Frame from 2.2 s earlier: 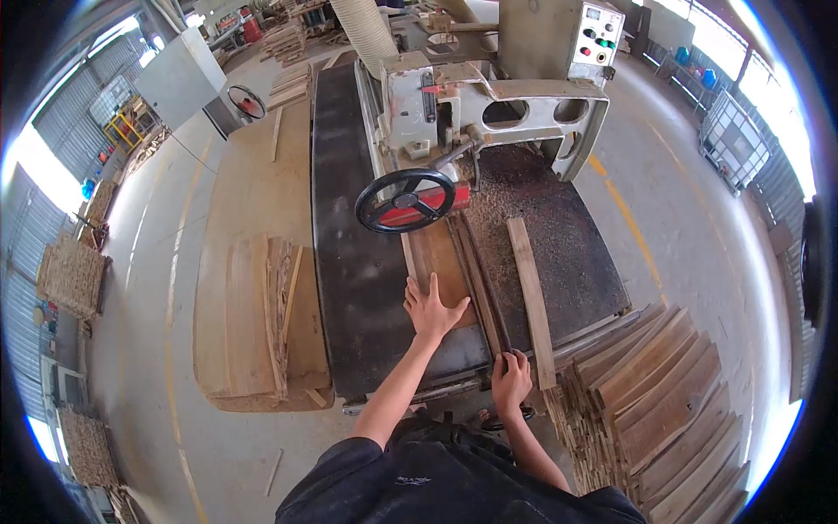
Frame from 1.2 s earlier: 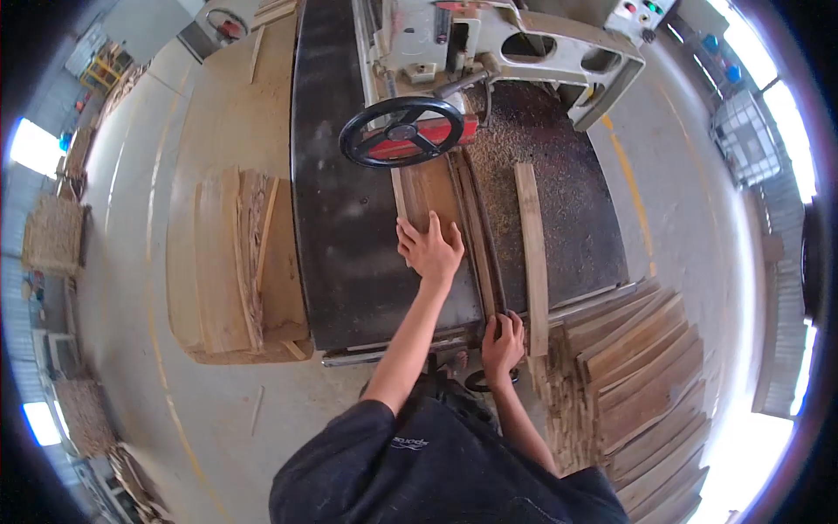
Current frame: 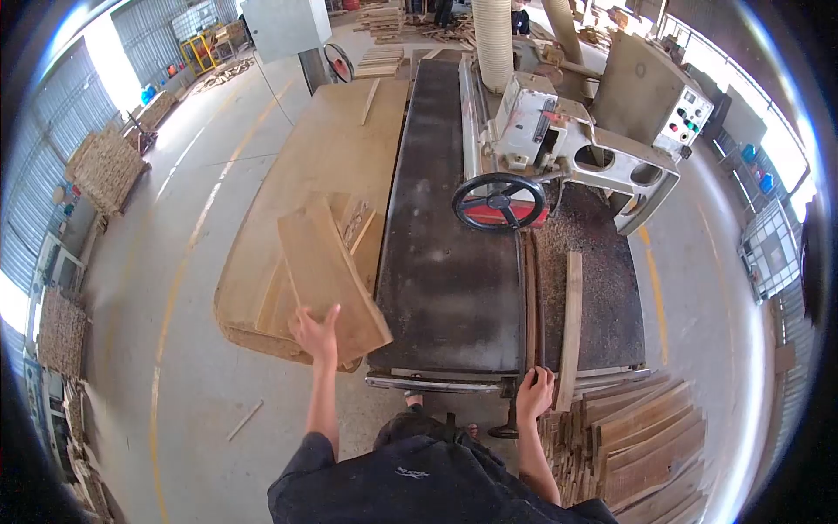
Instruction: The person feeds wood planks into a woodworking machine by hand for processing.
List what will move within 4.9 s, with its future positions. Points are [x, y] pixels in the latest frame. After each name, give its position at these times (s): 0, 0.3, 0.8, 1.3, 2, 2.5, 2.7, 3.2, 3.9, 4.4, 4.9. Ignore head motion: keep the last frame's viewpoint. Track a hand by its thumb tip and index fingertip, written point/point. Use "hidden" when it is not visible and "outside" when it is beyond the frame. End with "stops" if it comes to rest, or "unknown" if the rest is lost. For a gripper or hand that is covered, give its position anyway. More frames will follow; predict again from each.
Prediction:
wide bark-edged plank: [330, 278] [341, 291] [373, 275] [400, 291] [496, 316] [494, 314] [495, 312] [492, 314] [493, 316] [472, 309] [474, 323]
left hand: [338, 308]/[307, 308] [378, 342]/[369, 339] [410, 359]/[390, 349] [409, 322]/[370, 311] [518, 362]/[486, 337] [518, 366]/[494, 335] [518, 367]/[494, 336] [517, 367]/[494, 339] [516, 365]/[494, 338] [475, 341]/[448, 317] [475, 360]/[448, 338]

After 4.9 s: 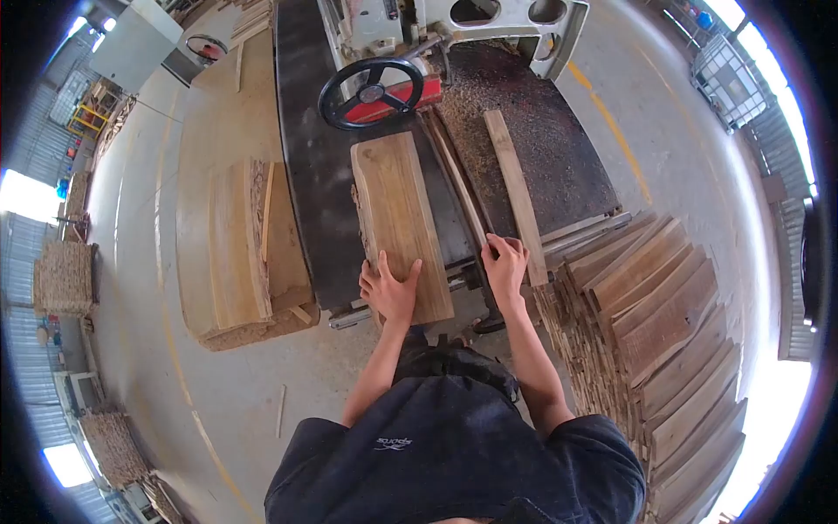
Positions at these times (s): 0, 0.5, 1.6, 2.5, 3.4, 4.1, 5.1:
thin wooden strip: [458, 181] [435, 190] [427, 208] [434, 202] [428, 197] stops
left hand: [418, 263]/[381, 252] [419, 264]/[383, 251] [415, 256]/[383, 237] [422, 263]/[392, 244] [426, 253]/[393, 236] stops
right hand: [486, 245]/[489, 239] [458, 252]/[460, 251] [450, 245]/[462, 225] [447, 237]/[455, 229] [441, 220]/[445, 217] stops

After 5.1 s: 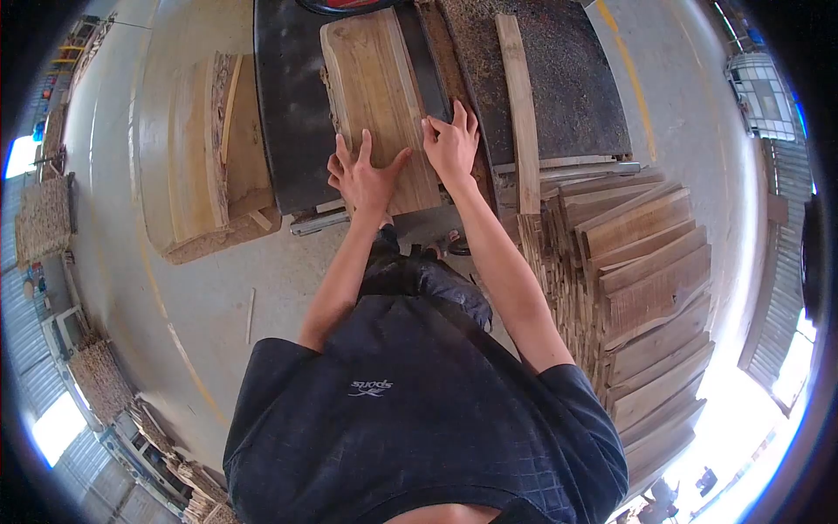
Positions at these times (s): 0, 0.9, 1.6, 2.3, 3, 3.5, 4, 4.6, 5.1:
thin wooden strip: [414, 94] [421, 92] [456, 69] [455, 68] [452, 67] [451, 70] [457, 68] stops
right hand: [426, 122]/[430, 118] [431, 123]/[442, 127] [475, 139]/[479, 134] [469, 136]/[475, 132] stops

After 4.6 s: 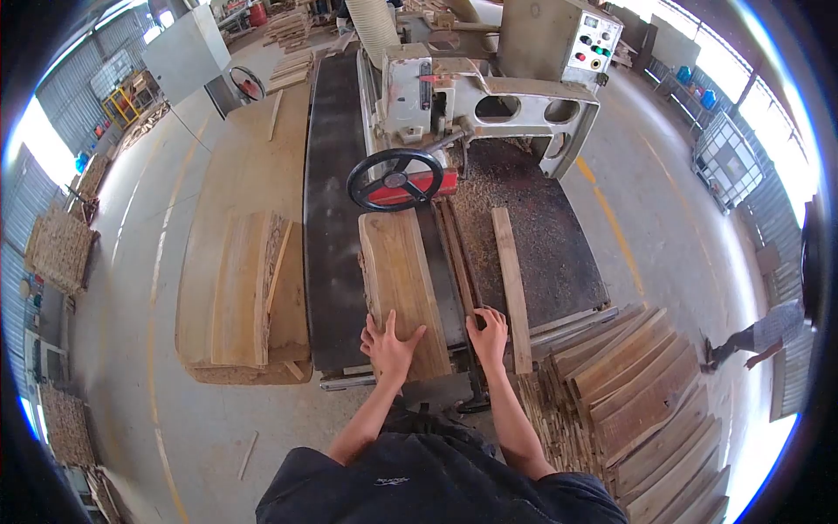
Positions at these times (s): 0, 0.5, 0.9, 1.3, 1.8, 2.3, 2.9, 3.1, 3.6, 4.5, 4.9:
wide bark-edged plank: [402, 293] [402, 293] [408, 288] [413, 265] [400, 223] [397, 214] hidden hidden hidden hidden hidden
narrow brown plank: hidden hidden hidden hidden [314, 144] [333, 222] [418, 316] [437, 312] [431, 269] [402, 210] hidden
wavy-edged two-tone plank: hidden [295, 175] [295, 175] [295, 175] [295, 175] [295, 175] [295, 175] [295, 175] [295, 175] [304, 177] [358, 269]
left hand: [424, 330]/[391, 314] [423, 330]/[391, 313] [429, 325]/[401, 308] [433, 281]/[405, 269] [339, 198]/[325, 190] [336, 260]/[342, 251] [425, 369]/[412, 344] [447, 355]/[433, 331] [440, 274]/[425, 255] [331, 208]/[313, 195] [372, 313]/[338, 295]
right hand: [470, 317]/[477, 311] [470, 317]/[477, 311] [424, 394]/[433, 361] [416, 358]/[434, 330] [399, 295]/[421, 262] [403, 242]/[415, 221] [422, 402]/[428, 384] [437, 411]/[445, 387] [412, 349]/[435, 322] [398, 251]/[413, 230] [397, 329]/[402, 305]

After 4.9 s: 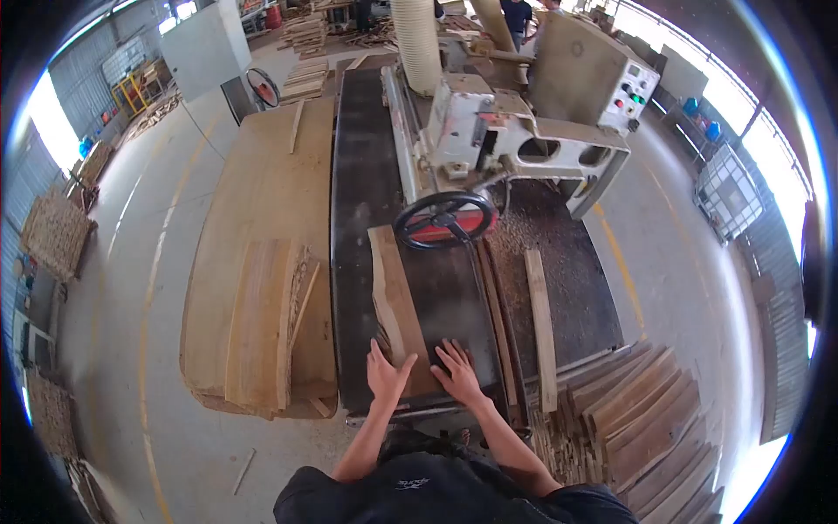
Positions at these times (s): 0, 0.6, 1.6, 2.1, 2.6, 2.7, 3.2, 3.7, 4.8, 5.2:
wavy-edged two-tone plank: [397, 308] [475, 354] [476, 341] stops
left hand: [409, 354]/[373, 334] [481, 393]/[455, 362] [466, 385]/[454, 355] stops
right hand: [433, 369]/[438, 346] [466, 446]/[477, 417] [457, 450]/[472, 422] [458, 452]/[470, 422] [457, 449]/[466, 421] [458, 451]/[467, 421] [458, 453]/[475, 419] [455, 451]/[474, 423] [458, 454]/[463, 421] [456, 455]/[467, 421]

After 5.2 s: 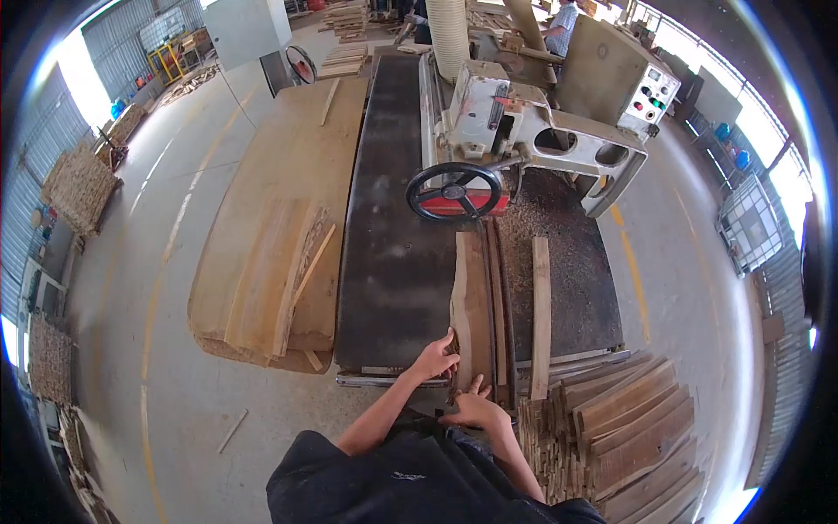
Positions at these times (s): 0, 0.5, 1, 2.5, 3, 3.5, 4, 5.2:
wavy-edged two-tone plank: [471, 314] [471, 313] [467, 312] [468, 312] [469, 311] [469, 311] [469, 313] [459, 229]
left hand: [458, 357]/[450, 327] [457, 357]/[449, 326] [457, 357]/[450, 327] [456, 358]/[449, 328] [456, 358]/[449, 328] [456, 358]/[449, 327] [465, 350]/[450, 320] [389, 221]/[361, 195]
right hand: [437, 425]/[454, 395] [438, 427]/[456, 398] [440, 422]/[459, 400] [436, 423]/[457, 400] [440, 421]/[455, 401] [437, 420]/[455, 398] [453, 420]/[472, 396] [452, 252]/[465, 245]

